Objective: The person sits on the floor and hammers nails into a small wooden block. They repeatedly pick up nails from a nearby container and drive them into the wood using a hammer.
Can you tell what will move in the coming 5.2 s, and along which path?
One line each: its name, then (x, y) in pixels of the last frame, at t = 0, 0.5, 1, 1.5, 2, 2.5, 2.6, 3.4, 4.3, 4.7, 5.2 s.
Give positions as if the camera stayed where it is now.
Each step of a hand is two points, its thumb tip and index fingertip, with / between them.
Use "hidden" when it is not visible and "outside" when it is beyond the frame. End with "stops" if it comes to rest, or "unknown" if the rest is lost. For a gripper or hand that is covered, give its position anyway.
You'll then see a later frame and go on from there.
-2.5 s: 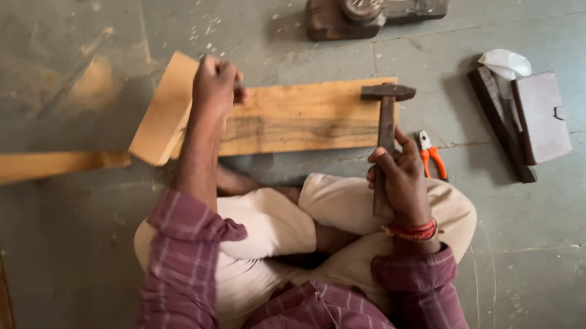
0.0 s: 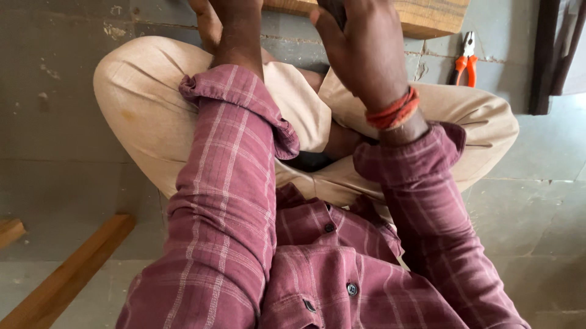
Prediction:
hammer with wooden handle: (333, 7) (325, 0) outside outside outside outside outside outside outside (517, 102) (518, 88)
small metal nail: hidden hidden hidden hidden hidden hidden hidden hidden (417, 34) (464, 12) (467, 14)
right hand: (323, 14)/(340, 7) (312, 7)/(327, 9) outside (305, 7)/outside (316, 35)/outside (562, 57)/outside outside outside outside (504, 121)/(523, 98) (503, 109)/(520, 87)

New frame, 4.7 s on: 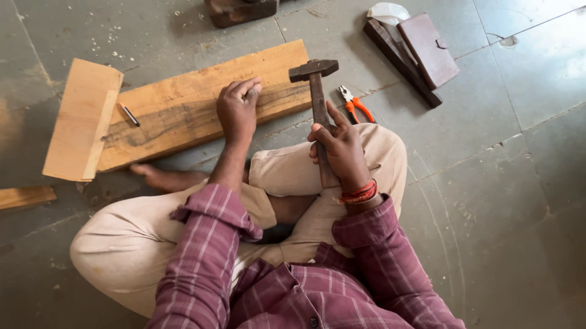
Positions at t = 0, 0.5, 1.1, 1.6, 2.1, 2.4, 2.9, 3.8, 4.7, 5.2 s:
hammer with wooden handle: (319, 108) (315, 100) (311, 98) (279, 99) (279, 93) (268, 98) (279, 91) (316, 100) (315, 84) (317, 79)
left hand: (259, 87)/(257, 80) (265, 85)/(263, 82) (265, 86)/(262, 82) (262, 89)/(238, 62) (254, 92)/(221, 67) (232, 95)/(216, 71) (231, 93)/(229, 82) (233, 41)/(233, 37) outside outside
right hand: (314, 125)/(328, 100) (310, 119)/(323, 96) (304, 122)/(321, 94) (291, 139)/(288, 103) (291, 138)/(290, 103) (281, 133)/(278, 98) (287, 130)/(288, 97) (311, 118)/(323, 95) (313, 98)/(324, 84) (313, 95)/(324, 80)

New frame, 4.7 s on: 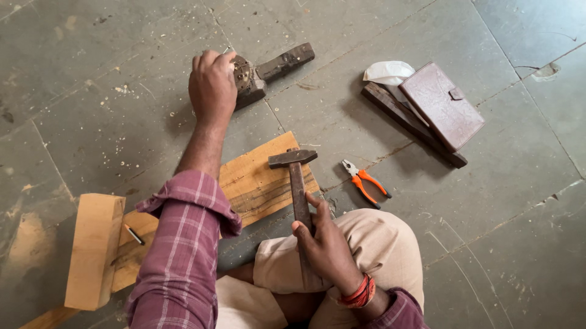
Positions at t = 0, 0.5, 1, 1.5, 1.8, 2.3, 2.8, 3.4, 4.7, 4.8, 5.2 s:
hammer with wooden handle: (299, 201) (299, 197) (301, 198) (301, 201) (305, 201) (306, 195) (297, 205) (289, 236) (239, 245) (241, 254) (234, 250)
small metal nail: hidden hidden hidden hidden hidden hidden (227, 206) (232, 212) (230, 214) (232, 219) hidden
left hand: (230, 70)/(231, 57) (236, 63)/(239, 62) (241, 68)/(241, 61) (257, 94)/(245, 85) (253, 94)/(248, 85) (242, 90)/(235, 91) (226, 208)/(222, 198) (233, 212)/(230, 208) (237, 210)/(199, 203) (236, 210)/(197, 203) (207, 215)/(165, 207)
right hand: (295, 223)/(309, 195) (294, 221)/(308, 192) (297, 222)/(311, 193) (298, 224)/(312, 194) (299, 223)/(313, 194) (302, 219)/(313, 189) (294, 229)/(306, 194) (288, 269)/(301, 229) (265, 284)/(256, 262) (262, 286)/(253, 261) (257, 285)/(250, 264)

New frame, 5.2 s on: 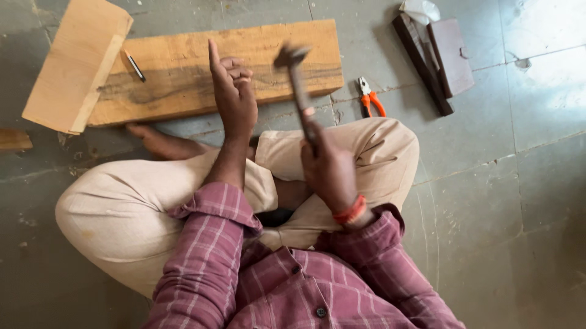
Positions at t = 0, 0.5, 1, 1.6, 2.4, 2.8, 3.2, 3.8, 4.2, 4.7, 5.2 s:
hammer with wooden handle: (300, 95) (297, 103) (304, 107) (337, 89) (328, 79) (323, 86) (318, 92) (309, 78) (307, 86) (340, 78) (328, 68)
left hand: (240, 79)/(210, 42) (239, 83)/(217, 41) (242, 78)/(228, 42) (239, 80)/(242, 52) (230, 74)/(225, 48) (230, 72)/(225, 47) (231, 72)/(225, 47) (229, 77)/(225, 52) (229, 77)/(225, 53) (230, 71)/(233, 51) (229, 72)/(229, 51)
right hand: (306, 140)/(314, 113) (300, 143)/(307, 112) (301, 152)/(315, 116) (346, 115)/(344, 87) (335, 109)/(329, 80) (338, 108)/(333, 80) (337, 112)/(329, 85) (317, 134)/(320, 101) (313, 143)/(319, 118) (342, 120)/(349, 86) (347, 90)/(333, 64)

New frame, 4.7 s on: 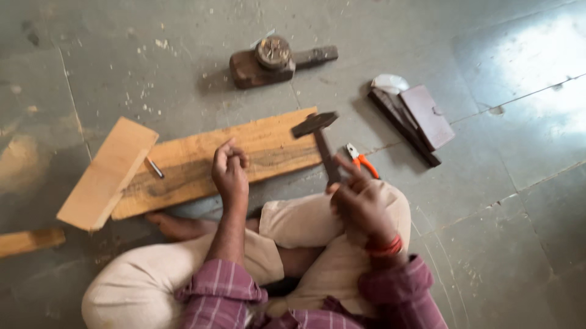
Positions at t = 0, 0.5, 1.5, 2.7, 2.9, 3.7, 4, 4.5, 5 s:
hammer with wooden handle: (325, 154) (314, 146) (336, 151) (335, 165) (334, 162) (302, 178) (292, 183) (287, 184) (229, 191)
left hand: (233, 155)/(235, 139) (232, 156)/(231, 139) (243, 143)/(244, 133) (275, 54)/(272, 46) (249, 53)/(245, 52) (196, 182)/(194, 179) (194, 181)/(193, 178) (194, 183)/(193, 179) (194, 185)/(192, 183)
right hand: (332, 188)/(334, 158) (332, 163)/(318, 142) (336, 162)/(335, 143) (335, 162)/(331, 163) (333, 160)/(329, 154) (302, 192)/(301, 171) (292, 200)/(295, 174) (287, 203)/(291, 174) (250, 222)/(243, 192)

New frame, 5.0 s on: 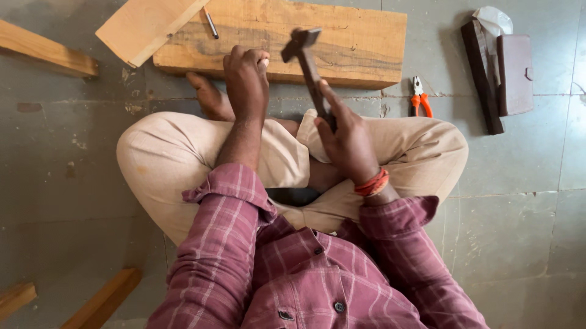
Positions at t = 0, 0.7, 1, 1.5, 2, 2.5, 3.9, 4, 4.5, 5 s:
hammer with wooden handle: (311, 78) (290, 75) (290, 61) (291, 87) (299, 85) (417, 85) hidden hidden hidden (503, 210)
small pale wooden block: (149, 20) (149, 20) (149, 20) (149, 20) (149, 20) (172, 12) (323, 54) (321, 56) (311, 51) (308, 77)
left hand: (265, 62)/(264, 58) (259, 65)/(259, 57) (244, 66)/(234, 53) (229, 53)/(230, 51) (227, 57)/(229, 54) (188, 8)/outside (328, 61)/(342, 34) (324, 61)/(339, 33) (325, 72)/(339, 33) (338, 99)/(354, 48)
right hand: (318, 121)/(326, 85) (298, 116)/(300, 77) (298, 116)/(303, 79) (299, 121)/(301, 89) (302, 122)/(304, 92) (415, 132)/(430, 100) (410, 212)/(418, 203) (412, 212)/(418, 204) (429, 215)/(429, 207) (485, 214)/(502, 201)

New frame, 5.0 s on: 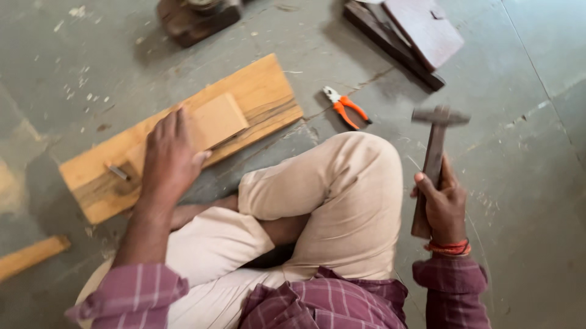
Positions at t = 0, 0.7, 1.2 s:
hammer with wooden handle: (433, 160) (288, 133) (272, 133)
small pale wooden block: (188, 139) (208, 126) (176, 124)
right hand: (415, 174)/(432, 148) (284, 160)/(290, 119) (273, 162)/(280, 119)

